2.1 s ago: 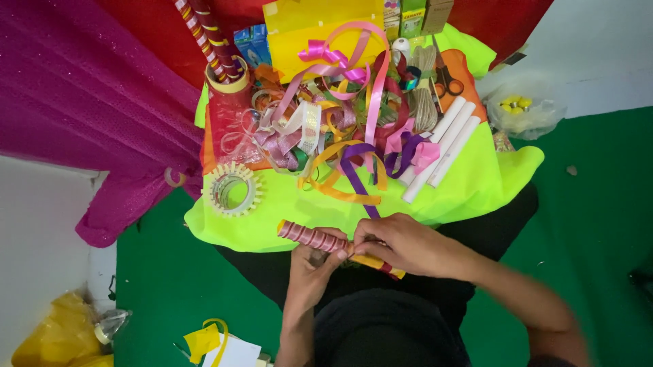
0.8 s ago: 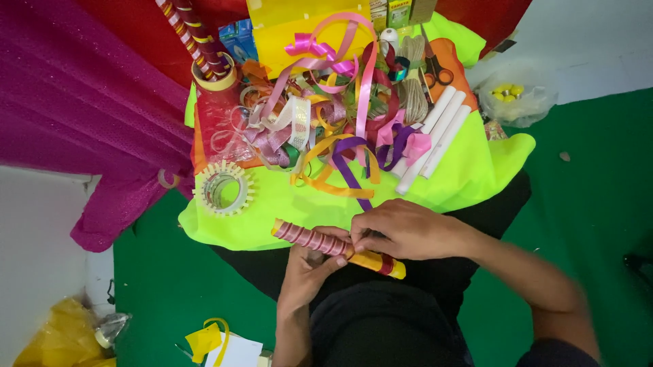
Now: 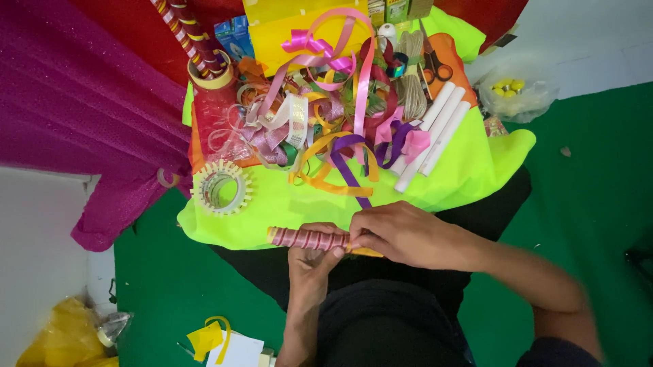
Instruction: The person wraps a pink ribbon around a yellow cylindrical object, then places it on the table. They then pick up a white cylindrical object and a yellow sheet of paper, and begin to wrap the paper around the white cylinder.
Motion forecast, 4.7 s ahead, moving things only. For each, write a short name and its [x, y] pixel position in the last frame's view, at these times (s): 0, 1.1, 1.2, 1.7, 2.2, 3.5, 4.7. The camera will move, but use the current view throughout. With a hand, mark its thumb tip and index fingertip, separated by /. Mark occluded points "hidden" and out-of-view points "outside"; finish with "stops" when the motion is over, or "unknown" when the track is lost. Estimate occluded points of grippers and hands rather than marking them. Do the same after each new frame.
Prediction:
yellow stick wrapped in pink ribbon: [335, 243] [335, 249] [338, 251] [334, 247] [334, 246] [341, 257] [333, 252]
left hand: [343, 247]/[333, 231] [355, 257]/[344, 238] [357, 260]/[345, 240] [351, 257]/[333, 236] [352, 253]/[336, 235] [358, 264]/[341, 249] [353, 258]/[338, 241]
right hand: [354, 244]/[358, 242] [358, 248]/[361, 249] [361, 249]/[367, 249] [357, 246]/[360, 244] [356, 248]/[363, 249] [361, 254]/[363, 253] [361, 255]/[363, 248]

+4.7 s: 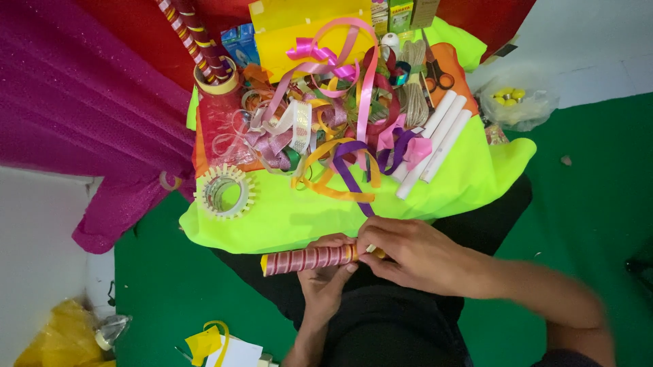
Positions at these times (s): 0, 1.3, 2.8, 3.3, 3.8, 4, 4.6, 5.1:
yellow stick wrapped in pink ribbon: [335, 256] [334, 265] [321, 265] [326, 270] [331, 263] [334, 260] [328, 245] [329, 240]
left hand: [355, 262]/[340, 245] [361, 271]/[342, 254] [357, 267]/[321, 246] [359, 272]/[333, 260] [361, 271]/[338, 255] [361, 270]/[340, 251] [350, 255]/[328, 229] [350, 249]/[334, 229]
right hand: [363, 259]/[365, 252] [365, 256]/[365, 250] [352, 267]/[353, 260] [356, 262]/[356, 240] [359, 261]/[360, 247] [361, 259]/[363, 243] [355, 278]/[360, 245] [352, 254]/[354, 238]

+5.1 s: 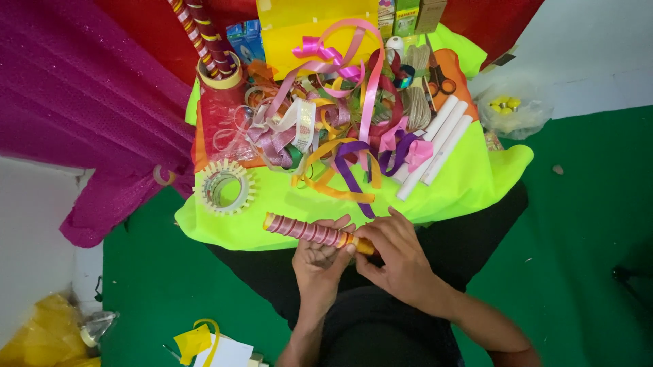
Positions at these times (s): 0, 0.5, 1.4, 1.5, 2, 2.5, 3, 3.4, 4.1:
yellow stick wrapped in pink ribbon: [333, 238] [339, 224] [355, 217] [357, 218] [360, 220] [364, 228] [366, 225] [345, 209] [338, 201]
left hand: [354, 247]/[338, 228] [344, 241]/[345, 209] [358, 231]/[356, 224] [358, 230]/[357, 223] [355, 220]/[367, 214] [360, 233]/[361, 230] [337, 219]/[359, 219] [341, 218]/[339, 207] [337, 217]/[334, 200]
right hand: [355, 253]/[358, 237] [357, 243]/[348, 237] [372, 240]/[353, 245] [372, 240]/[353, 244] [374, 239]/[353, 242] [395, 220]/[385, 198] [414, 215]/[423, 199] [371, 243]/[382, 242] [337, 246]/[347, 230]

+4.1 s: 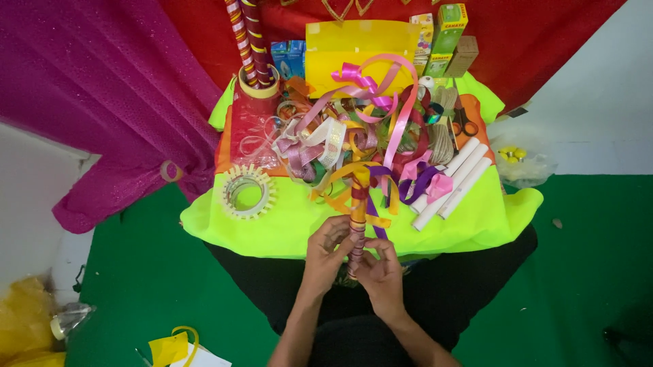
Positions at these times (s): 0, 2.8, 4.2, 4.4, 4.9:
yellow stick wrapped in pink ribbon: [358, 221] [259, 132] stops
purple ribbon: [377, 189] [377, 189] [377, 189] [377, 189] [373, 169]
orange-yellow ribbon: [342, 181] [342, 181] [351, 162] [342, 172] [342, 172]
right hand: [351, 266]/[364, 251] [259, 118]/[266, 115] [482, 151]/[483, 142] [473, 147]/[473, 138] [488, 142]/[480, 133]

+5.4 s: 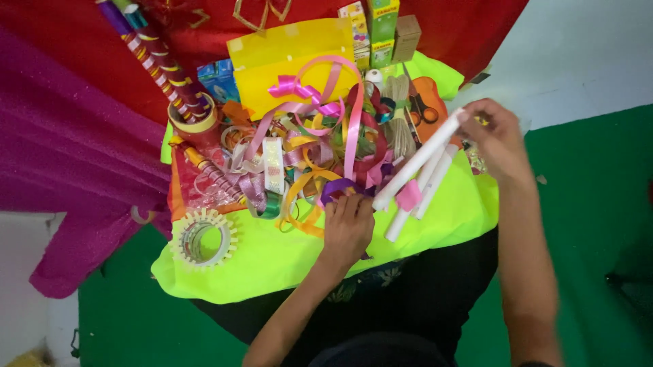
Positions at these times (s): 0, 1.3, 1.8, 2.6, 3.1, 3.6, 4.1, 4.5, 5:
white paper tube: [419, 158] [255, 153] [254, 160] [227, 195] [225, 286] [269, 289] [333, 279] stops
yellow paper sheet: [296, 84] [292, 86] [294, 75] [292, 127] [333, 255] [302, 249] stops
purple ribbon: [338, 189] [291, 208] [291, 208] [291, 208] [291, 208] [291, 208] [316, 187] [288, 165] [294, 156]
orange-yellow ribbon: [302, 200] [302, 200] [302, 200] [302, 200] [302, 200] [303, 185] [297, 195] stops
left hand: [365, 210]/[369, 203] [274, 178]/[279, 182] [270, 184]/[271, 188] [256, 211]/[259, 208] [228, 313]/[245, 292] [251, 311]/[252, 290] [308, 298]/[310, 284] [313, 296]/[314, 285] [316, 297]/[315, 286]
right hand: [458, 116]/[461, 115] [307, 65]/[288, 53] [288, 56]/[289, 57] [325, 115]/[319, 94] [320, 234]/[318, 230] [290, 226]/[280, 221] [346, 204]/[333, 200] [324, 122]/[324, 130] [322, 212]/[316, 211]

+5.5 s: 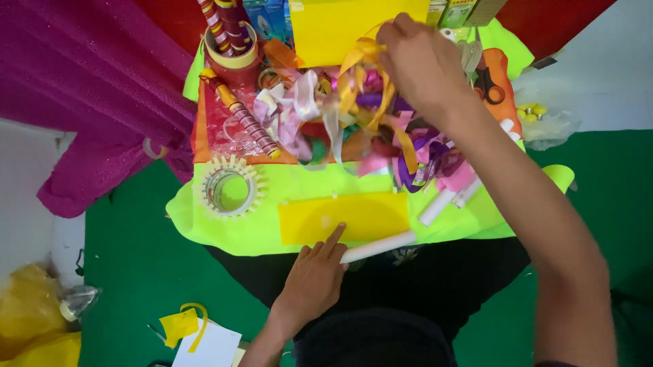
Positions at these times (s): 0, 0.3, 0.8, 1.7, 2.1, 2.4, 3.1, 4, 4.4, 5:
white paper tube: [368, 250] [371, 249] [371, 247] [362, 248] [365, 245] [365, 245] [364, 242] [351, 225] [343, 230] [341, 227]
purple ribbon: [388, 103] [388, 103] [408, 105] [408, 74] stops
orange-yellow ribbon: [365, 76] [347, 122] [368, 133] [366, 121] stops
thin pale pink ribbon: hidden hidden hidden [432, 161] [406, 97] [360, 81] [234, 39] hidden hidden hidden
long pink satin ribbon: [423, 104] [423, 104] [409, 61] [389, 8] [389, 8] [389, 8] [389, 8] hidden hidden hidden
left hand: [345, 265]/[346, 254] [347, 266]/[348, 255] [348, 265]/[348, 254] [341, 263]/[342, 252] [342, 263]/[343, 252] [342, 263]/[343, 250] [342, 261]/[342, 247] [321, 239]/[326, 226] [280, 215]/[288, 207] [299, 235]/[301, 221]
right hand: [391, 51]/[381, 42] [378, 150]/[356, 147] [405, 159]/[413, 166] [409, 170]/[404, 171] [443, 49]/[443, 40] unknown

